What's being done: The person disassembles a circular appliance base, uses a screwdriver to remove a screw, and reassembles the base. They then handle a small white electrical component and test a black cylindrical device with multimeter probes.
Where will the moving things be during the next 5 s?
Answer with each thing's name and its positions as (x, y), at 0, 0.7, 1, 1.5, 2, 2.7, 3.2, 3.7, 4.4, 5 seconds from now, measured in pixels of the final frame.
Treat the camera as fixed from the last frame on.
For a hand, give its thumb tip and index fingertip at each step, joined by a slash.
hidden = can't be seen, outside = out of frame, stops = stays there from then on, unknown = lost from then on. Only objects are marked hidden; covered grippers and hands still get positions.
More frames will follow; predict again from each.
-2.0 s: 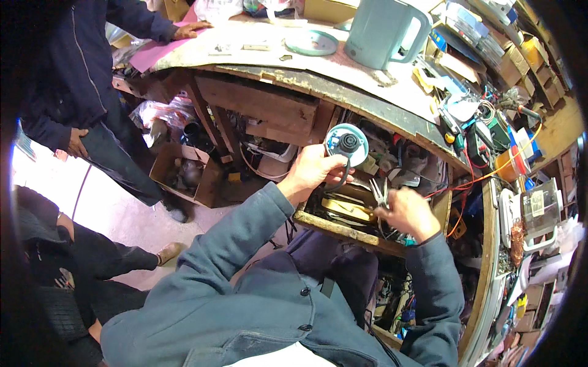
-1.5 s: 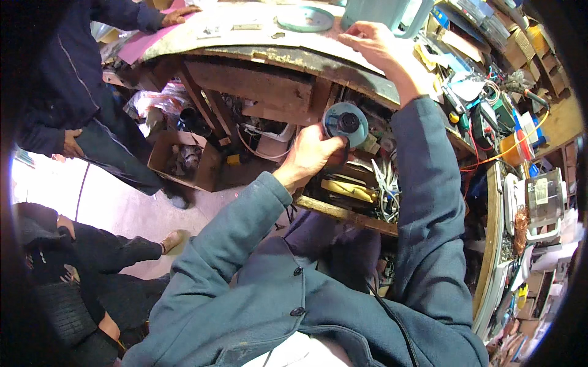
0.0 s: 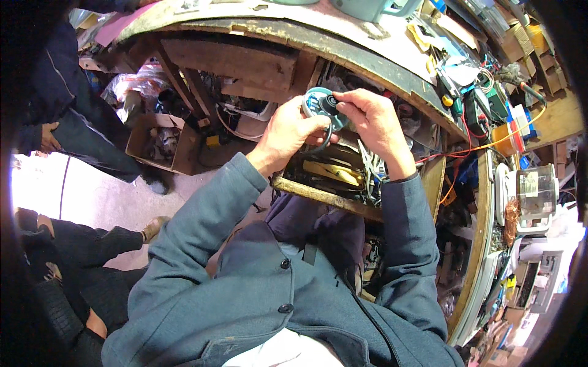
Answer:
round pale teal kettle base plate: (294, 2) (294, 2) outside (349, 10) (347, 91) (320, 109) stops
left hand: (328, 118)/(328, 106) (325, 110)/(326, 113) (330, 109)/(330, 117) (322, 101)/(329, 108) (325, 107)/(327, 108) (299, 95)/(312, 98) (294, 102)/(304, 93) (295, 104)/(304, 97) (267, 91)/(307, 93) (312, 101)/(309, 94)
right hand: (338, 107)/(337, 97) (318, 12)/(314, 8) (301, 2)/(305, 2) (397, 7)/(393, 2) (344, 115)/(335, 93) (355, 118)/(349, 106) (338, 130)/(348, 106) (342, 124)/(343, 112) (337, 122)/(342, 113) (335, 122)/(346, 112)

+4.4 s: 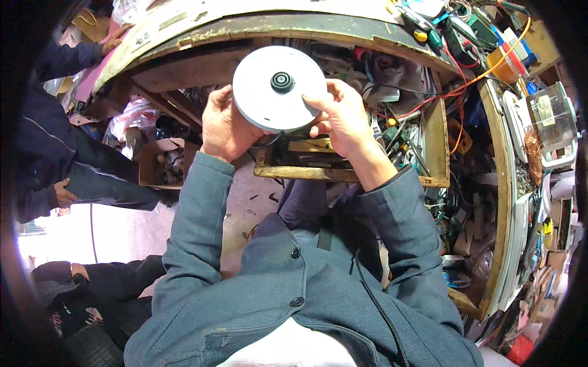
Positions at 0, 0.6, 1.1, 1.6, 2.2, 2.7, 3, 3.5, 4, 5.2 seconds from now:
small round teal cover with black connector and cord: (282, 82) (285, 83) (284, 82) (284, 85) (289, 92) (287, 96) (284, 106) (224, 122) (229, 168) (286, 119)
round pale teal kettle base plate: (279, 88) (284, 88) (283, 88) (283, 91) (288, 97) (285, 99) (282, 107) (226, 107) (223, 173) (282, 120)
left hand: (227, 88)/(266, 76) (271, 82)/(274, 77) (269, 83)/(275, 78) (262, 87)/(275, 82) (272, 95)/(271, 88) (269, 99)/(267, 90) (261, 105)/(265, 93) (206, 107)/(214, 122) (218, 164)/(225, 150) (287, 118)/(272, 103)
right hand: (305, 94)/(312, 84) (303, 95)/(316, 82) (302, 96)/(314, 84) (300, 98)/(311, 83) (304, 103)/(315, 87) (302, 106)/(306, 81) (300, 115)/(298, 87) (243, 131)/(243, 108) (241, 196)/(227, 179) (267, 2)/(268, 3)

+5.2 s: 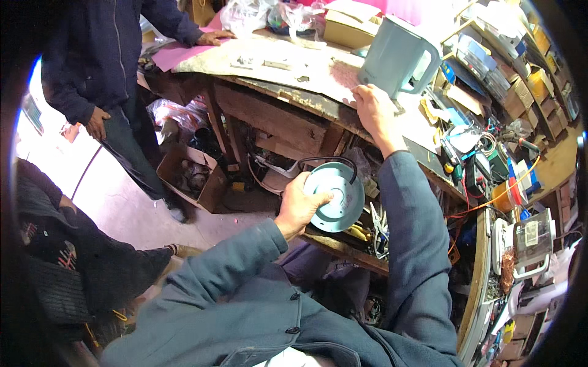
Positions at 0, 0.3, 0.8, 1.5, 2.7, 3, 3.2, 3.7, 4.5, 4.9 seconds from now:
left hand: (333, 196)/(326, 179) (329, 197)/(322, 180) (334, 194)/(327, 177) (332, 194)/(324, 178) (329, 191)/(322, 174) (330, 192)/(322, 175) (331, 192)/(323, 176) (331, 192)/(322, 176) (322, 189)/(316, 171) (324, 192)/(318, 175)
right hand: (357, 98)/(357, 98) (346, 90)/(348, 92) (363, 156)/(361, 153) (349, 182)/(350, 177) (356, 94)/(360, 93) (351, 187)/(353, 182) (347, 208)/(347, 202) (344, 213)/(346, 208) (357, 210)/(354, 201) (400, 259)/(402, 258)

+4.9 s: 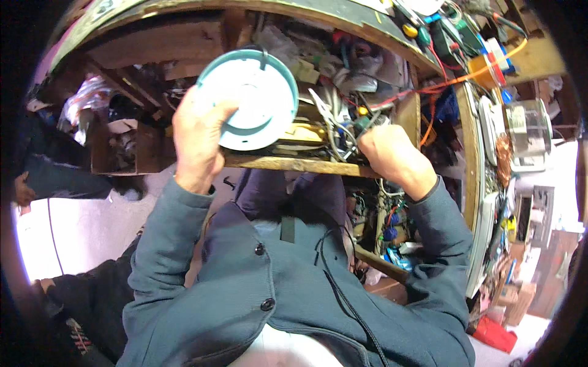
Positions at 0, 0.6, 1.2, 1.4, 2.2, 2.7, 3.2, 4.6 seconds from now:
small round teal cover with black connector and cord: (247, 99) (238, 99) (214, 108) (213, 108) (211, 111) (211, 113) (211, 112) (214, 108)
round pale teal kettle base plate: (247, 99) (237, 101) (214, 109) (213, 109) (210, 111) (210, 111) (211, 111) (213, 107)
blue-handled screwdriver: hidden (359, 123) (310, 109) (277, 102) (230, 116) (210, 121) (219, 118) hidden
left hand: (237, 101)/(223, 82) (223, 101)/(215, 84) (200, 110)/(195, 94) (202, 109)/(195, 95) (203, 110)/(195, 96) (203, 108)/(195, 95) (204, 106)/(196, 91) (208, 106)/(198, 91)
right hand: (370, 151)/(372, 150) (371, 151)/(366, 149) (327, 132)/(319, 112) (268, 116)/(268, 92) (228, 124)/(220, 109) (208, 129)/(209, 112) (224, 122)/(212, 103) (220, 122)/(218, 102)

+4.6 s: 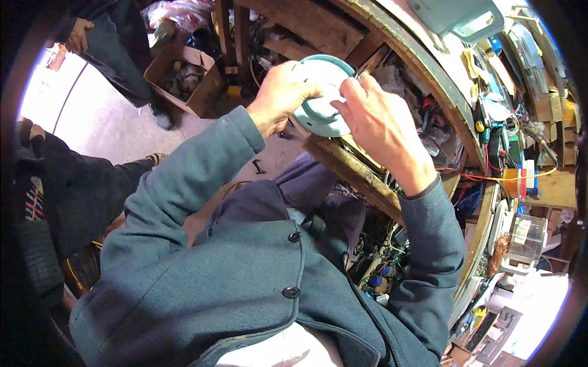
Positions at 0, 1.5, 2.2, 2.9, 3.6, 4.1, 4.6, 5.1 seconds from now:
blue-handled screwdriver: hidden hidden (347, 102) (366, 76) (354, 75) (346, 74) (355, 78) (358, 78)
right hand: (340, 110)/(348, 96) (341, 110)/(345, 94) (337, 106)/(346, 93) (354, 78)/(364, 68) (342, 73)/(362, 68) (343, 78)/(351, 65) stops

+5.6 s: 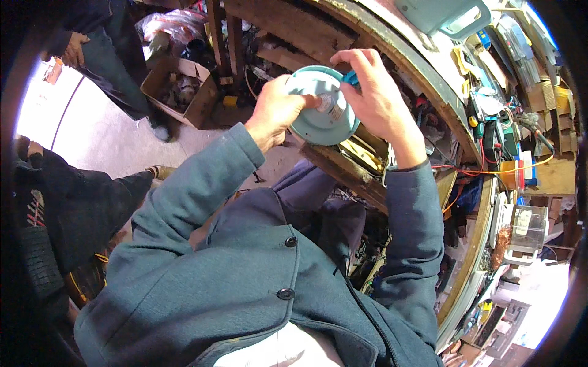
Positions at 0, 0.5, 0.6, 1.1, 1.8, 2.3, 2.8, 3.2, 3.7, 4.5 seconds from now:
blue-handled screwdriver: (349, 79) (350, 79) (347, 80) (344, 83) (354, 83) (397, 15) (385, 5) (331, 94) (328, 92) (338, 80)
left hand: (318, 104)/(314, 85) (316, 103)/(314, 85) (319, 104)/(317, 86) (318, 106)/(311, 89) (308, 107)/(313, 90) (305, 111)/(308, 94) (307, 113)/(314, 95) (308, 112)/(317, 91) stops
right hand: (333, 84)/(341, 64) (342, 81)/(343, 52) (336, 84)/(337, 52) (337, 90)/(344, 58) (338, 85)/(351, 70) (389, 9)/(390, 10) (375, 4)/(381, 2) (318, 100)/(315, 94) (315, 103)/(311, 95) (322, 79)/(325, 68)

